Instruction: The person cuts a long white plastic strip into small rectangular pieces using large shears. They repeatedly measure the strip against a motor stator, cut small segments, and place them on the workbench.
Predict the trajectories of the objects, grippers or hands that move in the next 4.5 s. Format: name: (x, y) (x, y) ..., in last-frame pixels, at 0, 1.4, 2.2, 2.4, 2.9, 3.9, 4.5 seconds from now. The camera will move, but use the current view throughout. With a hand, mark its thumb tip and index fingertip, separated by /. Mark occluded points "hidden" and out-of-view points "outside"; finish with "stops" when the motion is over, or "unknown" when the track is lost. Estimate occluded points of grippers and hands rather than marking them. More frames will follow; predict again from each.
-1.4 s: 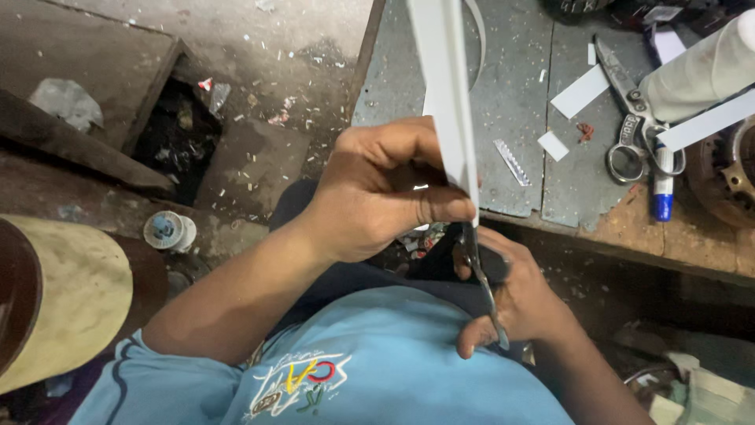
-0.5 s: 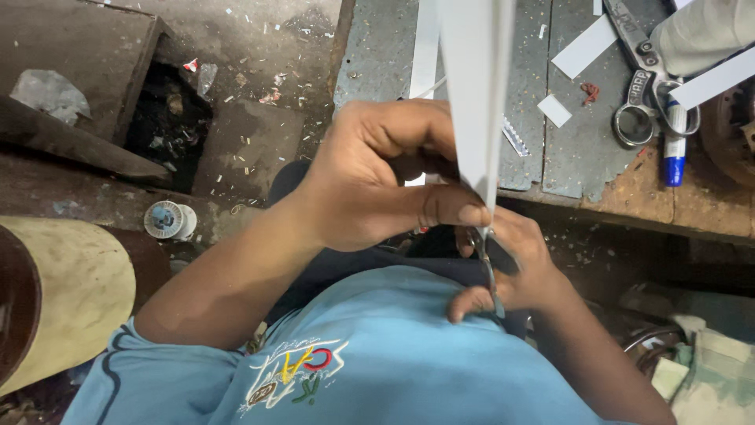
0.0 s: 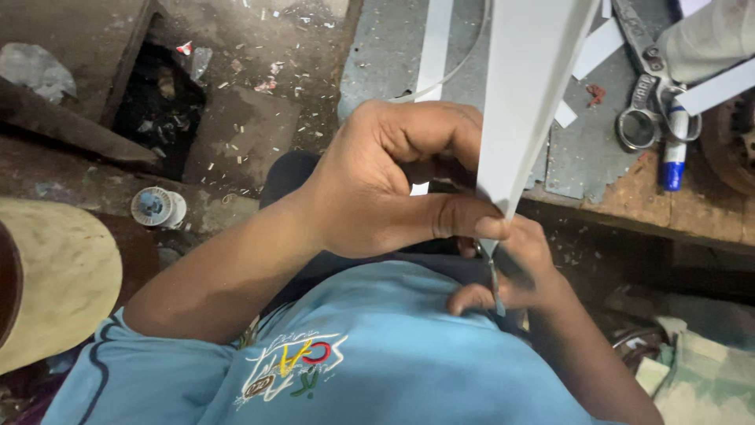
large metal shears: (491, 260) (511, 278) (514, 270) (513, 284) (518, 265) (518, 263) (606, 101)
long white plastic strip: (525, 100) (493, 107) (504, 145) (474, 206) (481, 236) (458, 268) (521, 253)
left hand: (488, 230)/(490, 198) (471, 240)/(466, 214) (475, 244)/(472, 216) (481, 257)/(476, 228) (485, 267)/(482, 235) (453, 244)/(445, 218) (477, 226)/(473, 216)
right hand: (458, 316)/(468, 244) (478, 317)/(471, 231) (464, 305)/(475, 238) (481, 320)/(474, 213) (465, 322)/(481, 221) (510, 334)/(517, 255) (584, 198)/(595, 196)

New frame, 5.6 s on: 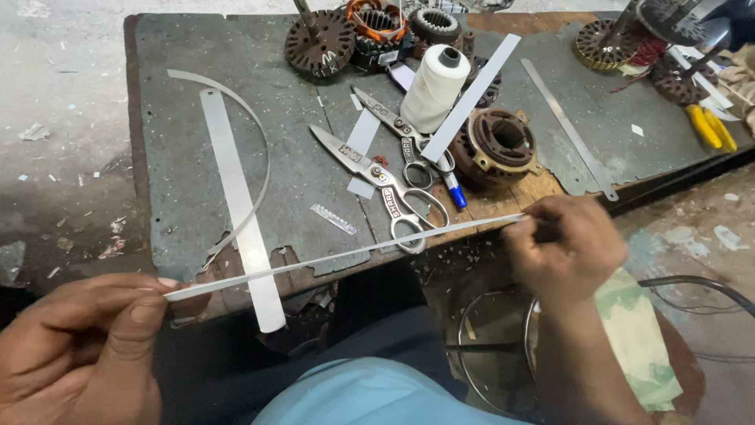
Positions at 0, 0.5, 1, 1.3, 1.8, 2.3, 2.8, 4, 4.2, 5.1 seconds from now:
long white plastic strip: (348, 253) (353, 111) (476, 108) (478, 103) (474, 88) (476, 90) (401, 11) (362, 135) stops
long white plastic strip: (471, 98) (471, 98) (471, 98) (471, 98) (471, 98) (480, 74) (350, 6) (355, 126) stops
thin curled plastic offcut: (267, 148) (267, 148) (267, 148) (267, 148) (267, 148) (267, 148) hidden (458, 162) (508, 200) (535, 93)
wide steel ruler: (241, 210) (241, 210) (241, 210) (241, 210) (241, 210) (241, 210) (241, 210) (241, 210) (241, 210) (303, 227)
left hand: (147, 283)/(145, 302) (206, 223)/(204, 218) (436, 162)/(435, 156) (446, 176)/(440, 165) (434, 173)/(440, 156) (438, 173)/(452, 153) (333, 32)/(328, 25) (397, 320)/(388, 308) (386, 329)/(375, 306) (327, 334)/(327, 335)
right hand: (532, 213)/(541, 211) (561, 207)/(567, 205) (491, 227)/(499, 224) (484, 226)/(492, 222) (474, 230)/(482, 226) (470, 233)/(477, 228) (465, 235)/(473, 229) (434, 265)/(423, 248) (472, 196)/(460, 196) (506, 132)/(515, 107)

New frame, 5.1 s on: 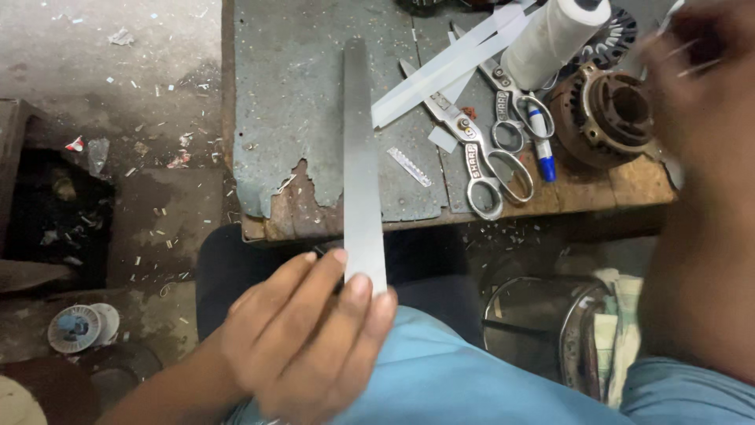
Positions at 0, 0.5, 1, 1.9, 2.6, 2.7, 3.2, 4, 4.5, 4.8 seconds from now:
thin curled plastic offcut: (672, 53) (633, 59) (633, 59) (633, 59) (633, 59) (633, 59) (633, 59) hidden hidden hidden
wide steel ruler: (362, 177) (547, 215) (556, 197) (644, 137) (610, 214) stops
slotted motor stator with shaft: (422, 5) (422, 5) outside (335, 175) (322, 194) (320, 196) (314, 200) (257, 239) stops
left hand: (370, 294)/(371, 296) (457, 317)/(470, 297) outside (298, 164)/(302, 153) (297, 192)/(298, 160) (313, 203)/(294, 157) (333, 182)/(301, 175) (403, 317)/(403, 272) (401, 314)/(407, 289) (385, 317)/(370, 314)
right hand: (618, 101)/(640, 69) (518, 205)/(546, 189) (549, 210)/(564, 196) (628, 172)/(642, 142) (355, 234)/(369, 193) (341, 238)/(359, 192) (438, 218)/(436, 190) (492, 208)/(489, 202) (468, 208)/(470, 204) (460, 223)/(463, 219)

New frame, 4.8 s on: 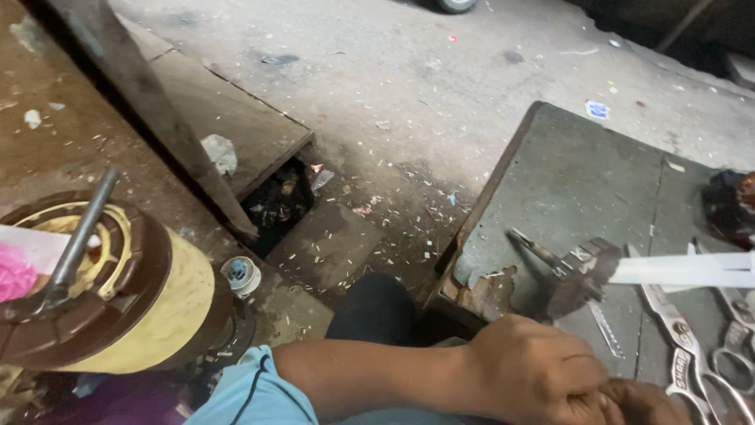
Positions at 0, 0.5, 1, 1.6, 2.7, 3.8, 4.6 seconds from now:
large metal shears: (679, 336) (679, 336) (658, 330) outside (563, 381) (554, 385) (695, 386)
small white plastic rectangle: hidden hidden (528, 304) (554, 309) (578, 317) (557, 308) (553, 357)
left hand: (601, 388)/(579, 379) (585, 345)/(581, 329) (547, 308)/(556, 289) (575, 311)/(583, 294) (590, 314)/(595, 298) (581, 310)/(586, 293) (561, 337)/(571, 328)
right hand: (597, 397)/(599, 396) (590, 376)/(587, 367) (661, 418)/(695, 408) outside (502, 420)/outside (501, 411)/outside (583, 353)/(594, 345)

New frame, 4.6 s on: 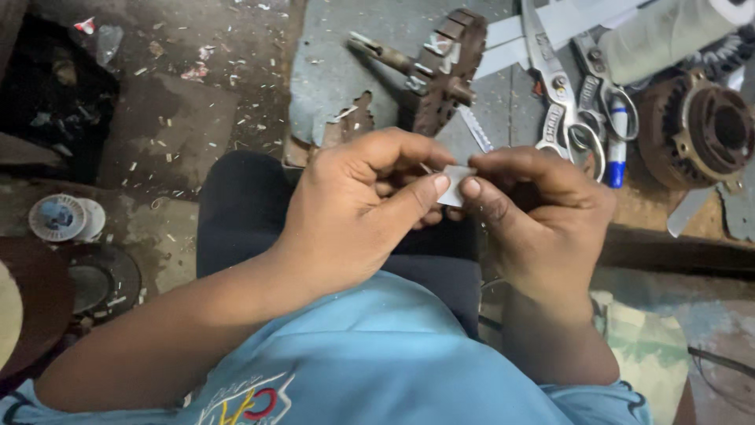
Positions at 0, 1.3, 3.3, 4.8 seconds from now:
slotted motor stator with shaft: (446, 71) (434, 98) (522, 131) (491, 148)
small white plastic rectangle: (454, 185) (457, 86) hidden (501, 130)
left hand: (439, 182)/(450, 163) (428, 112)/(416, 88) (456, 99)/(435, 90) (461, 208)/(460, 160)
right hand: (471, 186)/(483, 170) (465, 80)/(485, 98) (433, 152)/(515, 87) (420, 177)/(543, 135)

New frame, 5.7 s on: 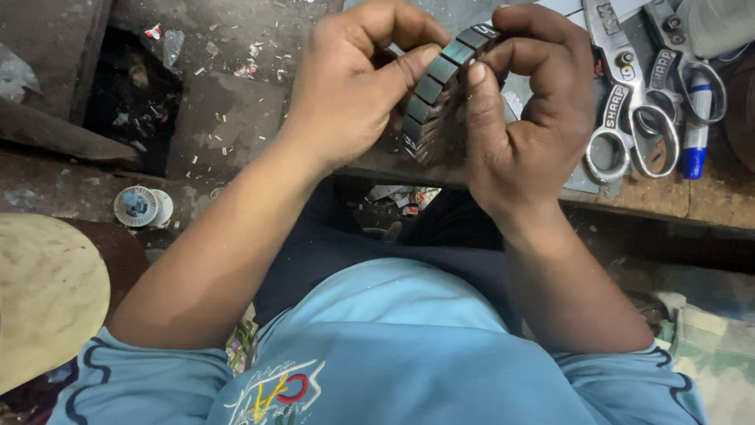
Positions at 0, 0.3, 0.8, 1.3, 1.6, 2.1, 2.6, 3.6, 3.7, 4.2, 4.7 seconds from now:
large metal shears: (624, 73) (624, 73) (624, 73) (624, 73) (635, 61) outside outside (683, 78) (675, 80) (600, 202) (501, 233)
long white plastic strip: (534, 10) (534, 10) (534, 10) (534, 10) (534, 10) (534, 10) outside (581, 74) (569, 76) (633, 47) (543, 63)
slotted motor stator with shaft: (448, 92) (414, 109) outside outside outside outside outside hidden hidden hidden hidden
small white plastic rectangle: hidden hidden (286, 70) (353, 86) (427, 114) (532, 158) (573, 155) (482, 146) (476, 152) (502, 88) (436, 90)
left hand: (434, 49)/(440, 41) (419, 20)/(411, 21) (280, 72)/(278, 42) (337, 89)/(340, 71) (409, 116)/(414, 96) (511, 155)/(518, 136) (490, 45)/(470, 19) (447, 143)/(448, 129) (445, 160)/(445, 145) (464, 104)/(463, 82) (421, 95)/(417, 86)
right hand: (476, 66)/(492, 67) (472, 57)/(500, 46) unknown

